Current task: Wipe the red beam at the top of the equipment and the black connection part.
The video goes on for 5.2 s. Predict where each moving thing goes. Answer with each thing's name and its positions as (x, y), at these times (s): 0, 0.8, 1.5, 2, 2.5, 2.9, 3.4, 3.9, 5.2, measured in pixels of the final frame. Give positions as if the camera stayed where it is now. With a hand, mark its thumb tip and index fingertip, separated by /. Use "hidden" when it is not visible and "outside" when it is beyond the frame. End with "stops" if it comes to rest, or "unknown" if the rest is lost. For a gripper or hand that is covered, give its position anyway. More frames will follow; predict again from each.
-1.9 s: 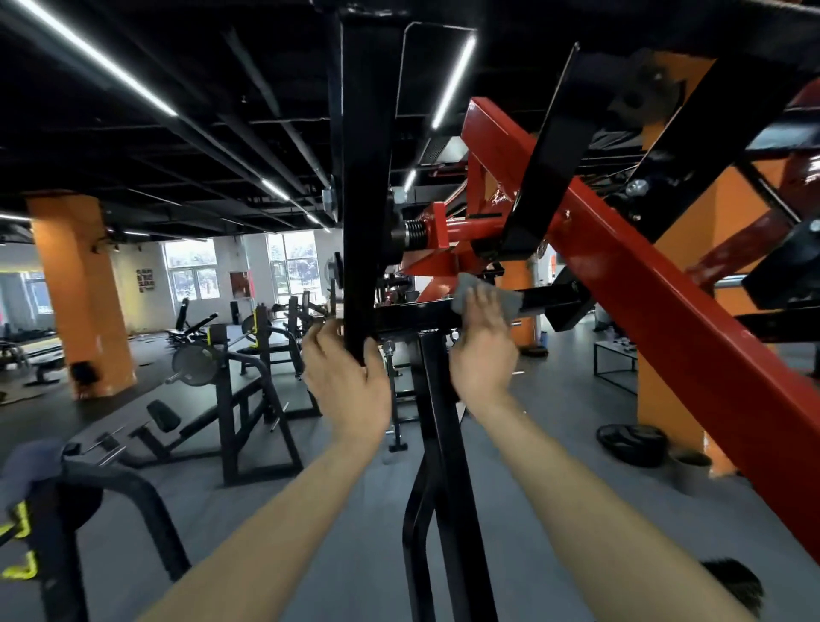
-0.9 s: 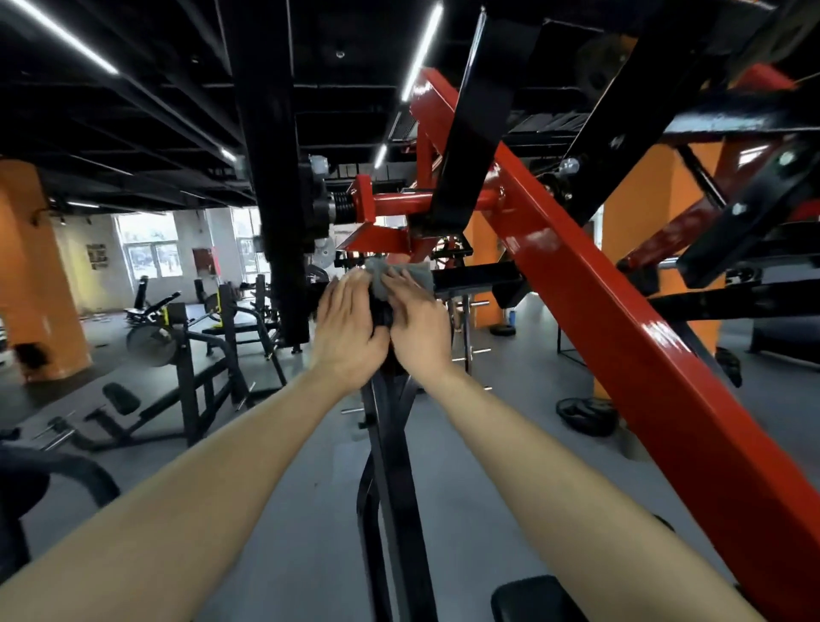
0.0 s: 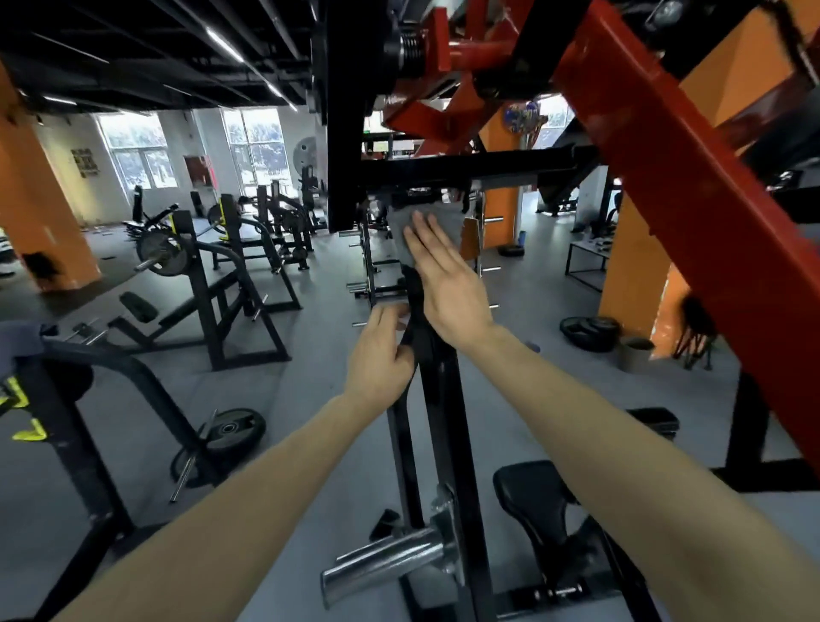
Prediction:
gray cleaning cloth: (425, 228) (451, 392) (463, 514) outside outside outside (453, 545) (368, 565) (358, 561)
left hand: (398, 348)/(408, 312) (449, 511)/(441, 498) (433, 558)/(431, 536) outside outside outside (408, 618)/(427, 595) (334, 584)/(341, 564) (289, 575)/(308, 557)
right hand: (436, 275)/(414, 228) (463, 444)/(444, 393) (473, 525)/(475, 509) outside outside outside (468, 564)/(464, 548) outside/(340, 587) (321, 595)/(324, 575)

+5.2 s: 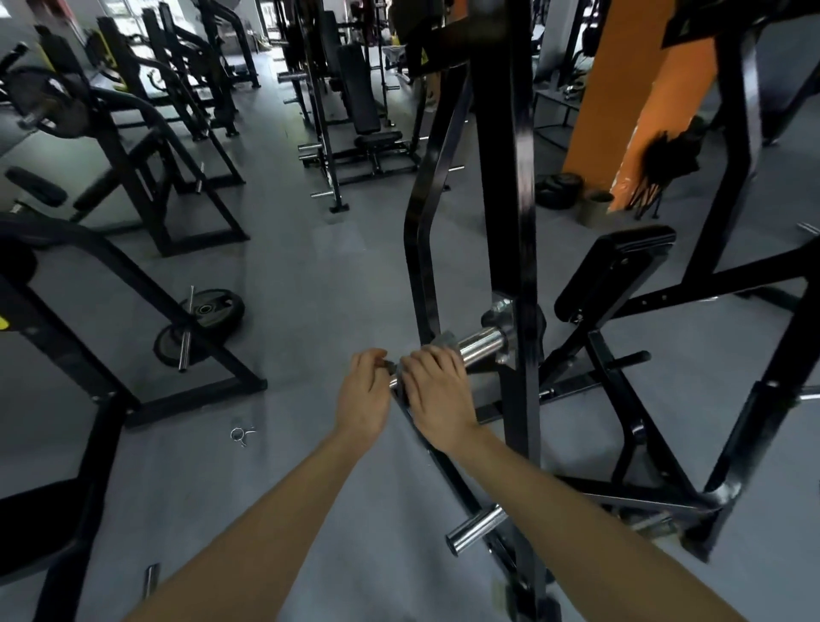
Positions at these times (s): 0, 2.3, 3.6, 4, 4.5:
gray cleaning cloth: (436, 349) (493, 310) outside (472, 14) (473, 85)
left hand: (374, 368)/(385, 355) (515, 309)/(504, 306) outside (524, 35)/outside (514, 85)/(468, 63)
right hand: (409, 377)/(404, 365) (496, 325)/(489, 322) (549, 149)/(547, 127) (535, 172)/(526, 126) (548, 178)/(536, 144)

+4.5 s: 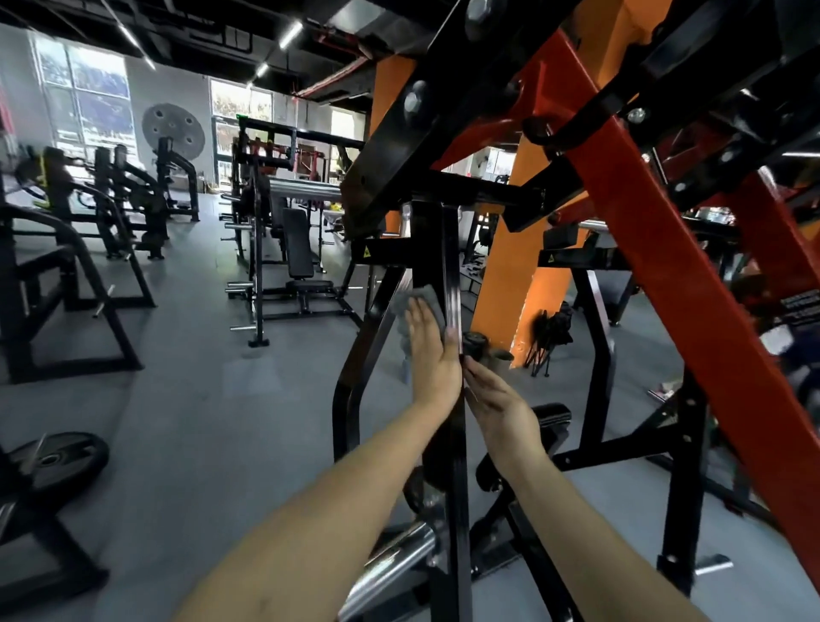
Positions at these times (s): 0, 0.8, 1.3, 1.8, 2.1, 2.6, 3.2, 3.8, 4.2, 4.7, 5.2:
gray cleaning cloth: (420, 317) (430, 483) outside (435, 580) outside outside outside outside outside outside outside
left hand: (453, 325)/(417, 299) (437, 520)/(434, 477) outside outside outside outside outside outside outside outside outside
right hand: (481, 397)/(470, 366) (483, 445)/(469, 429) outside/(449, 620) outside/(441, 601) outside outside outside outside outside outside outside

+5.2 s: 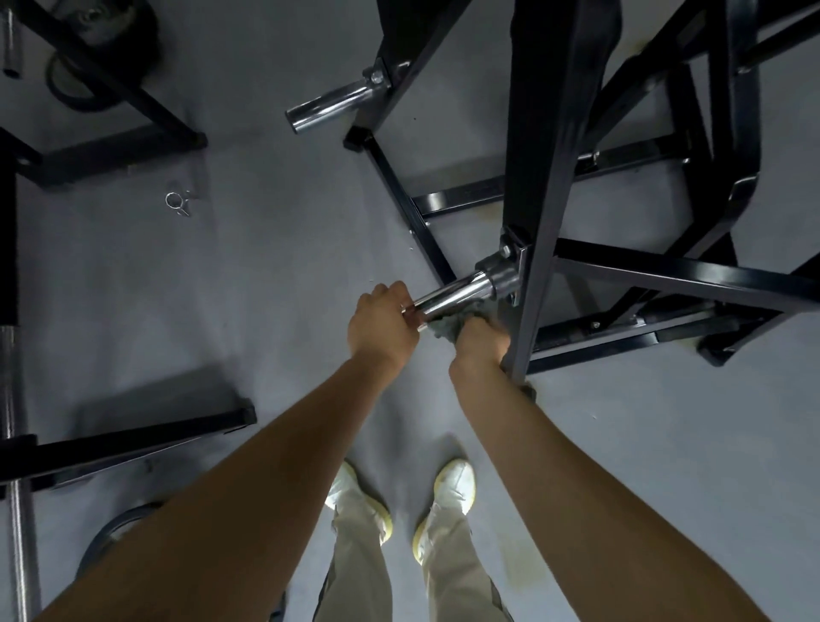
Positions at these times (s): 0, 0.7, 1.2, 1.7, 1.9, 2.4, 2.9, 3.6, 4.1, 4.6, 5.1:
gray cleaning cloth: (459, 322) (494, 311) (500, 346) (500, 338) (496, 356) (500, 337) (471, 391) hidden hidden hidden hidden
left hand: (414, 311)/(407, 306) (454, 390)/(474, 363) (470, 396)/(479, 372) (473, 397)/(481, 382) (467, 405)/(474, 389) (482, 400)/(488, 382) (453, 428)/(462, 396) unknown
right hand: (471, 324)/(469, 316) (502, 344)/(488, 329) (506, 380)/(497, 358) (506, 377)/(495, 349) (513, 388)/(493, 366) (516, 378)/(500, 348) (465, 398)/(467, 369) unknown

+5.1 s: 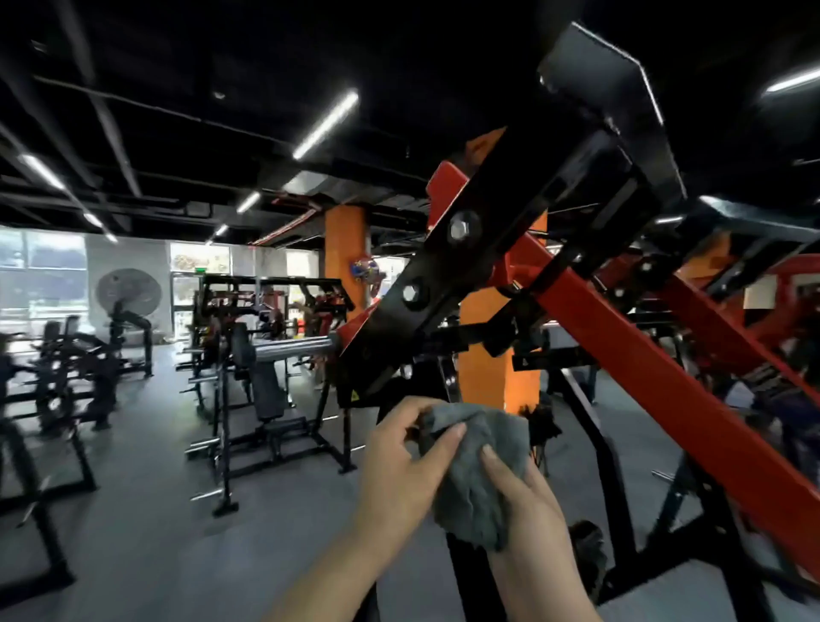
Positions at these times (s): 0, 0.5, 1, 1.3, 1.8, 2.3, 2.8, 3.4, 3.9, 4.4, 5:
gray cleaning cloth: (474, 469) (580, 17) (501, 136) (510, 113) (427, 236) (430, 257) (429, 244) (404, 278) (370, 340) (361, 347) (344, 355)
left hand: (462, 426)/(461, 413) (469, 237)/(448, 180) (469, 253)/(443, 204) (461, 269)/(437, 203) (428, 310)/(410, 259) (416, 327)/(396, 268) (411, 335)/(396, 271) (397, 340)/(395, 281) (341, 299)/(375, 293) (337, 297)/(364, 289) (335, 336)/(350, 326)
right hand: (485, 452)/(475, 426) (527, 97)/outside (485, 193)/(477, 132) (491, 155)/(494, 92) (422, 273)/(408, 231) (426, 300)/(417, 248) (423, 273)/(410, 237) (406, 302)/(393, 270) (372, 368)/(366, 337) (363, 393)/(355, 351) (342, 381)/(343, 356)

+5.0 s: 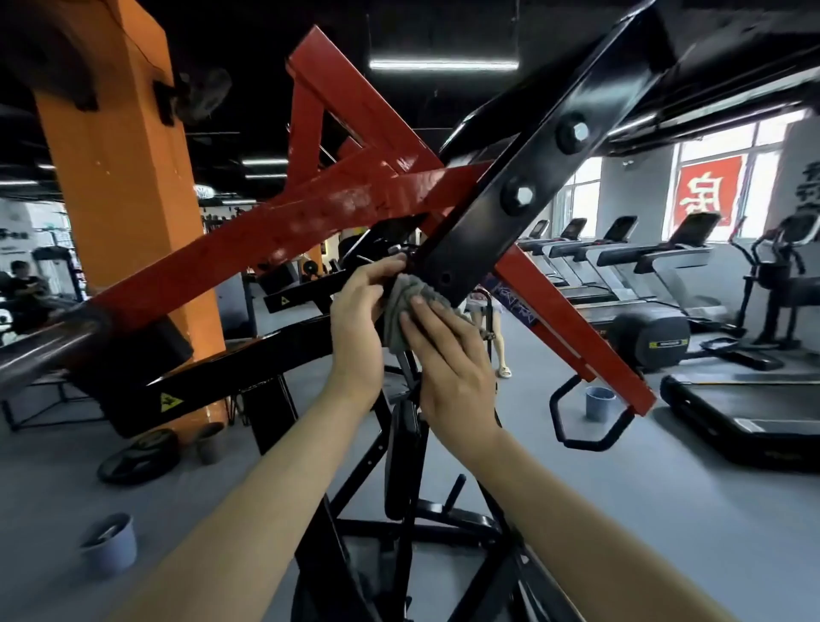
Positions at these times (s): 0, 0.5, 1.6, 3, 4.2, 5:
gray cleaning cloth: (413, 309) (458, 311) (481, 410) (500, 451) (549, 554) (582, 599)
left hand: (376, 289)/(403, 267) (399, 364)/(417, 332) (422, 387)/(436, 378) (463, 438)/(477, 419) (517, 550)/(520, 519) (527, 588)/(538, 536)
right hand: (431, 341)/(413, 310) (440, 336)/(440, 317) (461, 439)/(470, 406) (482, 487)/(493, 446) (550, 588)/(540, 559) (594, 620)/(584, 590)

